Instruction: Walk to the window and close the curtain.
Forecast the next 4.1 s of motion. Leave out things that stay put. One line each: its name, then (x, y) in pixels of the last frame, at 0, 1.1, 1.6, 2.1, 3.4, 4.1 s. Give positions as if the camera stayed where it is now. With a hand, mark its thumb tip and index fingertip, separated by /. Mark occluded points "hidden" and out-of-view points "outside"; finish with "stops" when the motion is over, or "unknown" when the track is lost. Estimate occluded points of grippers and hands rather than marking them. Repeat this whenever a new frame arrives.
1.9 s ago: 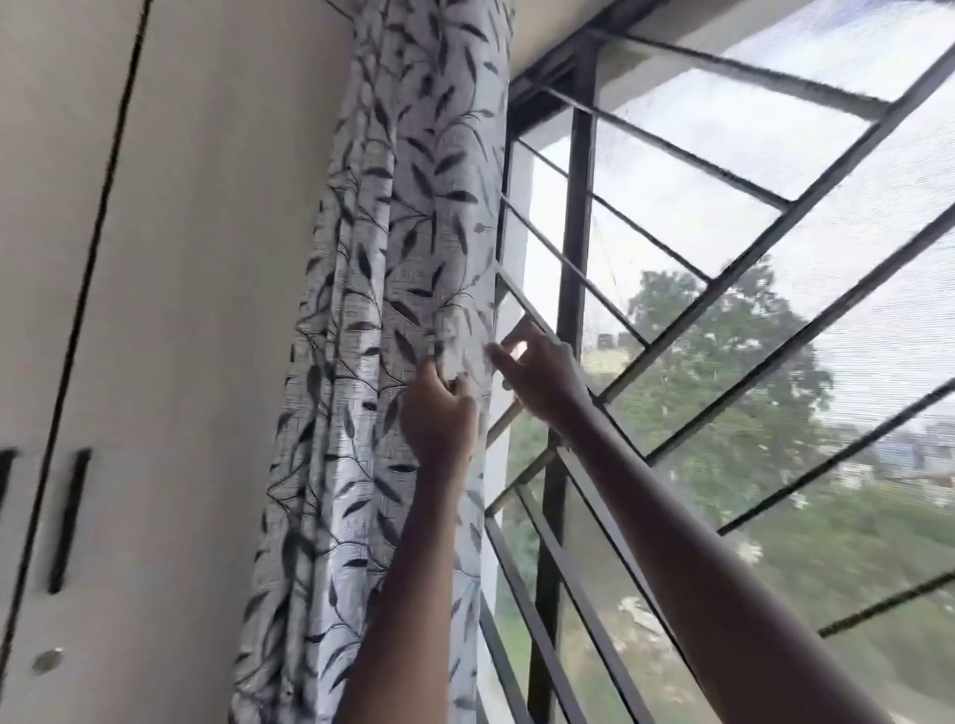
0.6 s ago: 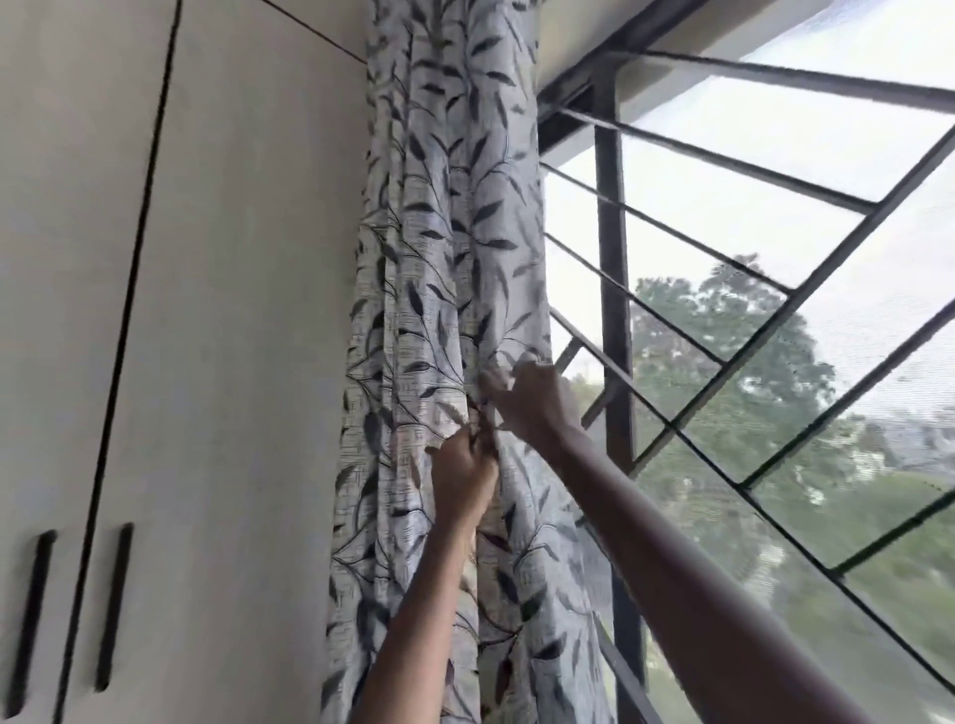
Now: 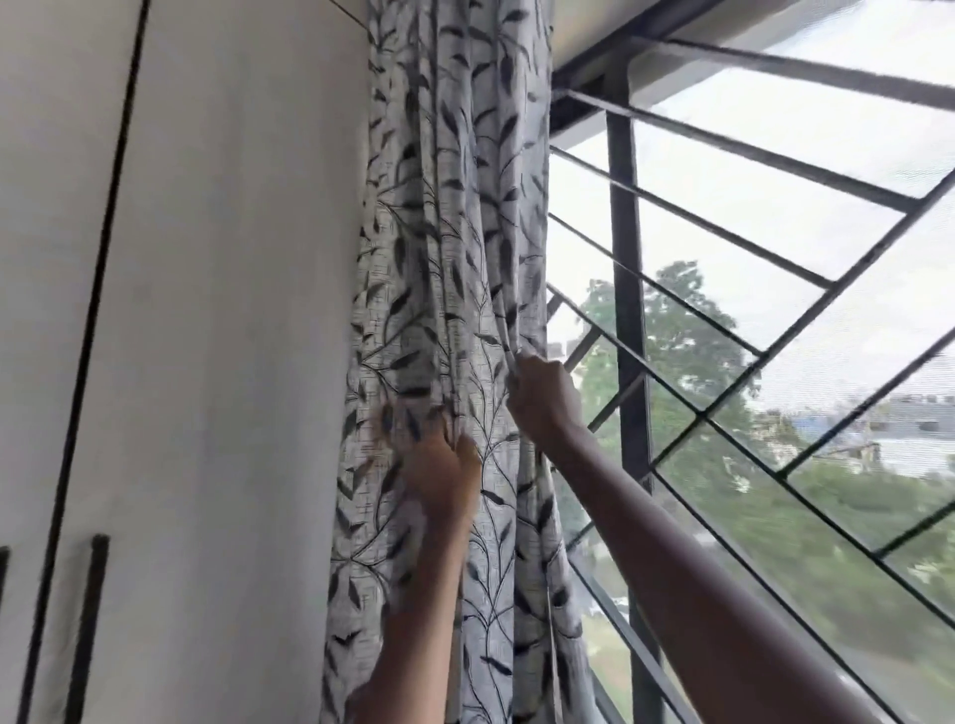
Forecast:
white leaf-patterned curtain: (445, 388) (478, 261) hidden hidden hidden hidden
left hand: (465, 431)/(455, 430) outside unknown
right hand: (520, 372)/(519, 370) outside unknown

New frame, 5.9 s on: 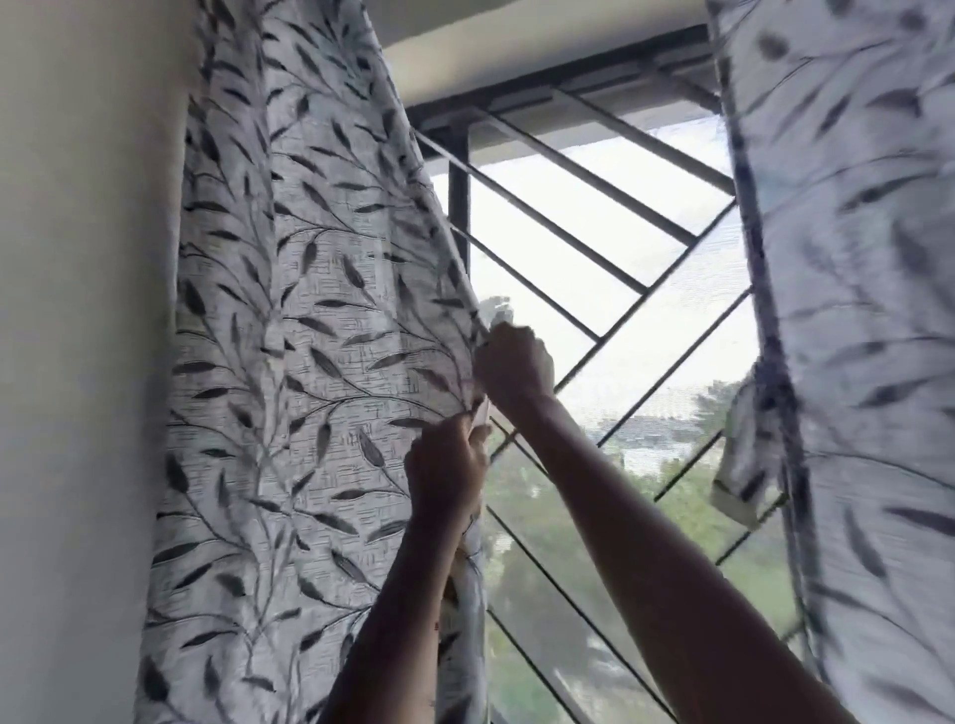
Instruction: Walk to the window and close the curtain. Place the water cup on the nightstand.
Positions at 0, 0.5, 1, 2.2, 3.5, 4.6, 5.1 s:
white leaf-patterned curtain: (321, 388) (423, 380) (550, 369) (415, 429) outside hidden hidden

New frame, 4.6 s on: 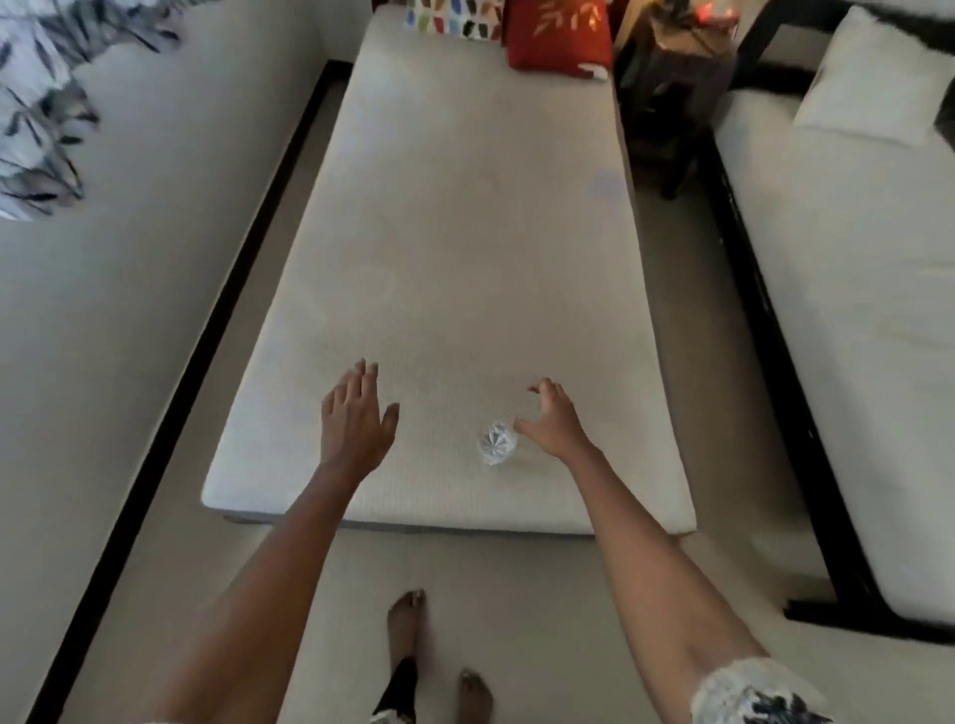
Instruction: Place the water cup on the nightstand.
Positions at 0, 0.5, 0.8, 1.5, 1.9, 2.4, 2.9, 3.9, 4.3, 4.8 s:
clear cut-glass water cup: (497, 442) (496, 436) (495, 436) (574, 381) (800, 358) outside outside outside outside outside
left hand: (394, 402)/(367, 362) (414, 452)/(398, 418) (421, 465)/(413, 433) (463, 435)/(451, 409) (656, 376)/(636, 345) (851, 333)/(822, 295) (921, 201)/(894, 178) (846, 6)/outside outside outside
right hand: (515, 424)/(528, 392) (477, 465)/(514, 423) (475, 455)/(504, 424) (546, 402)/(584, 370) (755, 379)/(793, 337) outside outside outside outside outside

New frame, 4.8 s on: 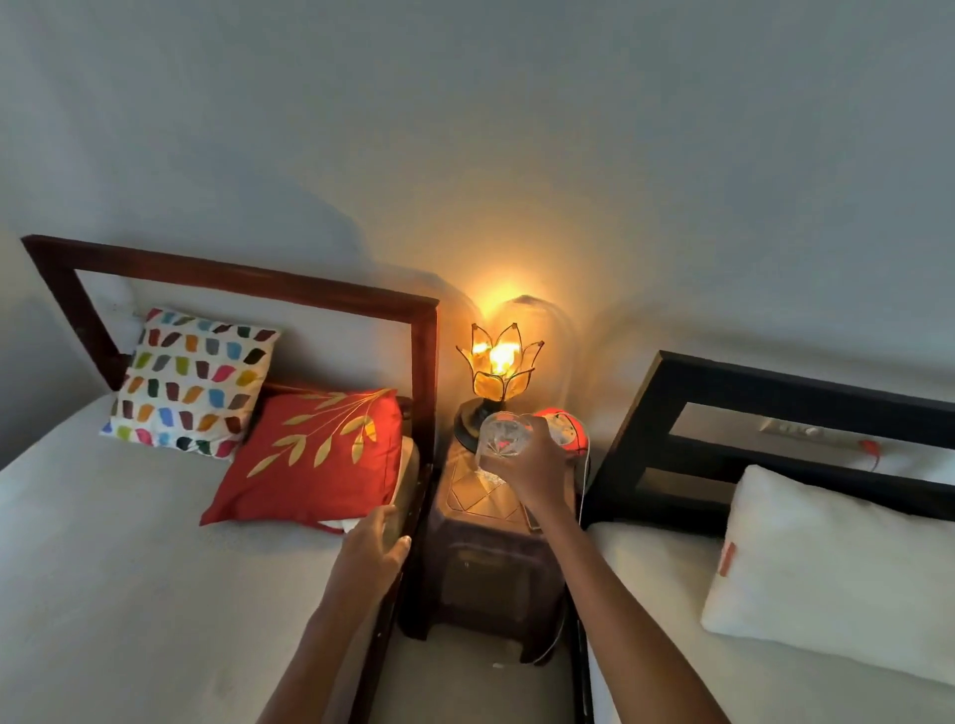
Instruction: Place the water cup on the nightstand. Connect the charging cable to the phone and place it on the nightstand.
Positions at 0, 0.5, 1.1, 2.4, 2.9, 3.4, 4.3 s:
clear cut-glass water cup: (501, 443) (488, 441) (480, 462) (486, 474) stops
white charging cable: (583, 478) (583, 478) (583, 478) (583, 478) (583, 478) (577, 482) (560, 471)
left hand: (409, 538)/(396, 508) (436, 488)/(418, 468) (432, 513)/(417, 493) (467, 497)/(455, 480) (492, 492)/(477, 466) (507, 491)/(501, 473) (559, 487)/(558, 487)
right hand: (474, 456)/(518, 415) (466, 446)/(497, 424) (465, 469)/(491, 445) (488, 466)/(506, 447) (577, 443)/(590, 428) (576, 439)/(576, 434) (562, 422)/(560, 415)

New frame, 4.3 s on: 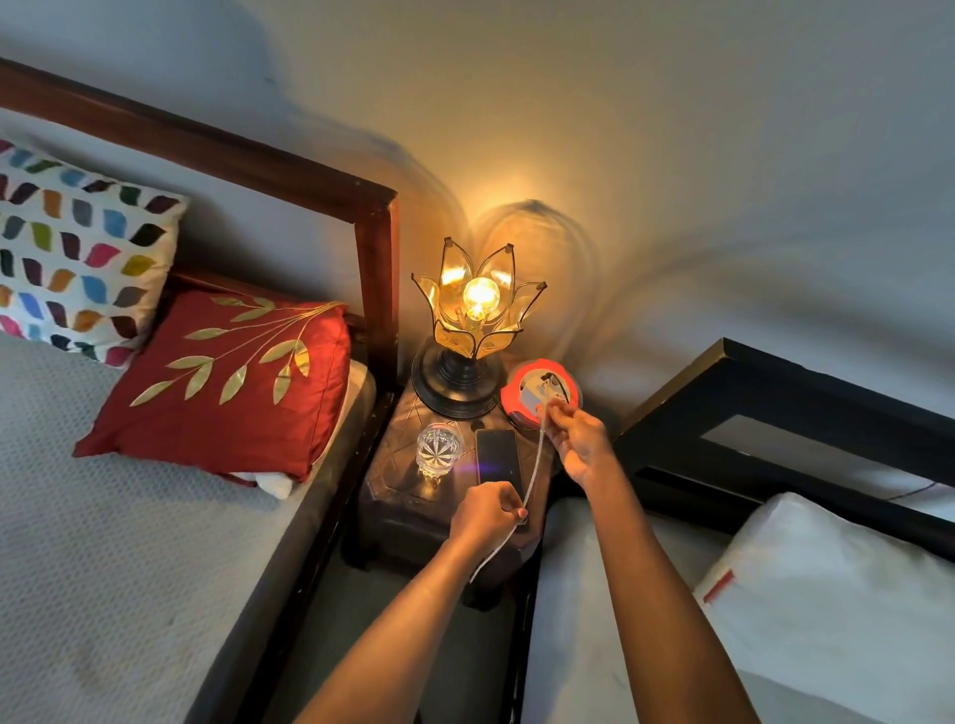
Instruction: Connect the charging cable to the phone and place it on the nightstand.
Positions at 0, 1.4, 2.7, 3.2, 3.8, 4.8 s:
white charging cable: (533, 478) (572, 634) (524, 587) (557, 564) (545, 568) (574, 551)
black smartphone: (498, 461) (498, 461) (498, 461) (500, 471) (504, 475) (516, 430)
left hand: (524, 510)/(523, 507) (529, 584)/(536, 585) (557, 535)/(558, 537) (501, 484)/(479, 479) (486, 473)/(482, 484) (497, 438)/(507, 428)
right hand: (548, 414)/(548, 403) (578, 534)/(600, 531) (567, 468)/(556, 469) (539, 492)/(534, 486) (540, 497)/(534, 488) (575, 471)/(565, 450)

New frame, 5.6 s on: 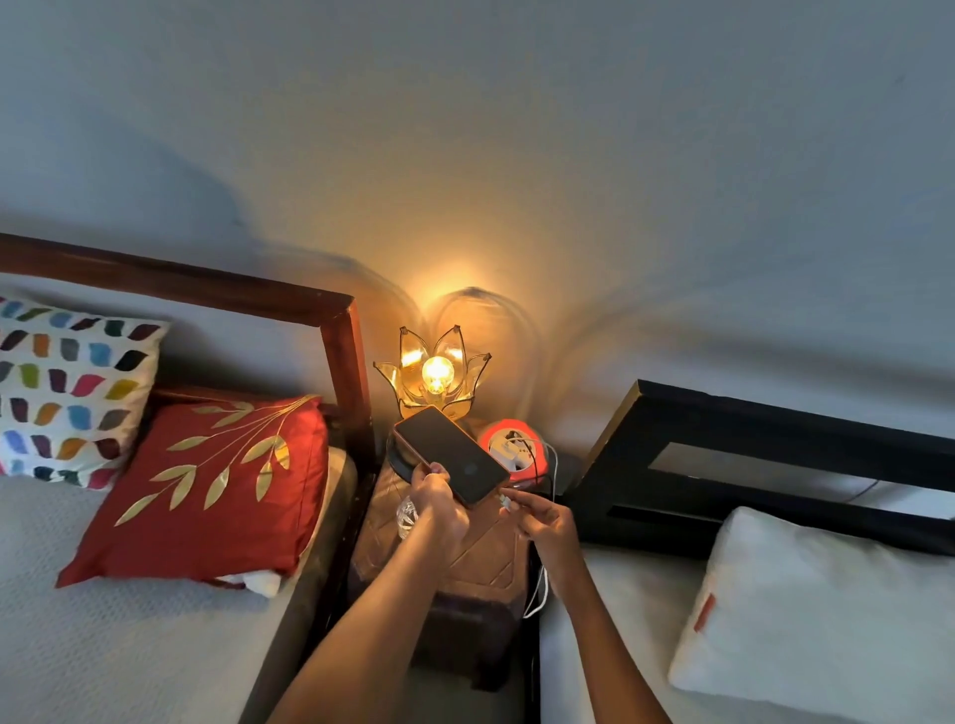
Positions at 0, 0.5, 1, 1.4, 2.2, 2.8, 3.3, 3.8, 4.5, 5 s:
white charging cable: (534, 609) (543, 617) (534, 634) (534, 640) (534, 642) (534, 644) (531, 653) (520, 664) (504, 631) (501, 623)
black smartphone: (449, 455) (455, 476) (451, 482) (453, 487) (457, 481) (467, 482) (493, 489) (511, 513) (482, 517) (480, 516)
left hand: (443, 473)/(446, 453) (449, 492)/(445, 482) (445, 496)/(440, 488) (451, 504)/(446, 495) (451, 503)/(449, 483) (455, 504)/(461, 486) (477, 504)/(480, 483) (492, 517)/(504, 508) (466, 522)/(480, 512) (460, 530)/(466, 511)
right hand: (505, 503)/(501, 493) (515, 524)/(506, 513) (507, 525)/(504, 520) (511, 523)/(508, 521) (506, 524)/(508, 528) (508, 529)/(510, 531) (528, 521)/(529, 546) (540, 519)/(528, 517) (511, 521)/(503, 520) (506, 523)/(497, 518)

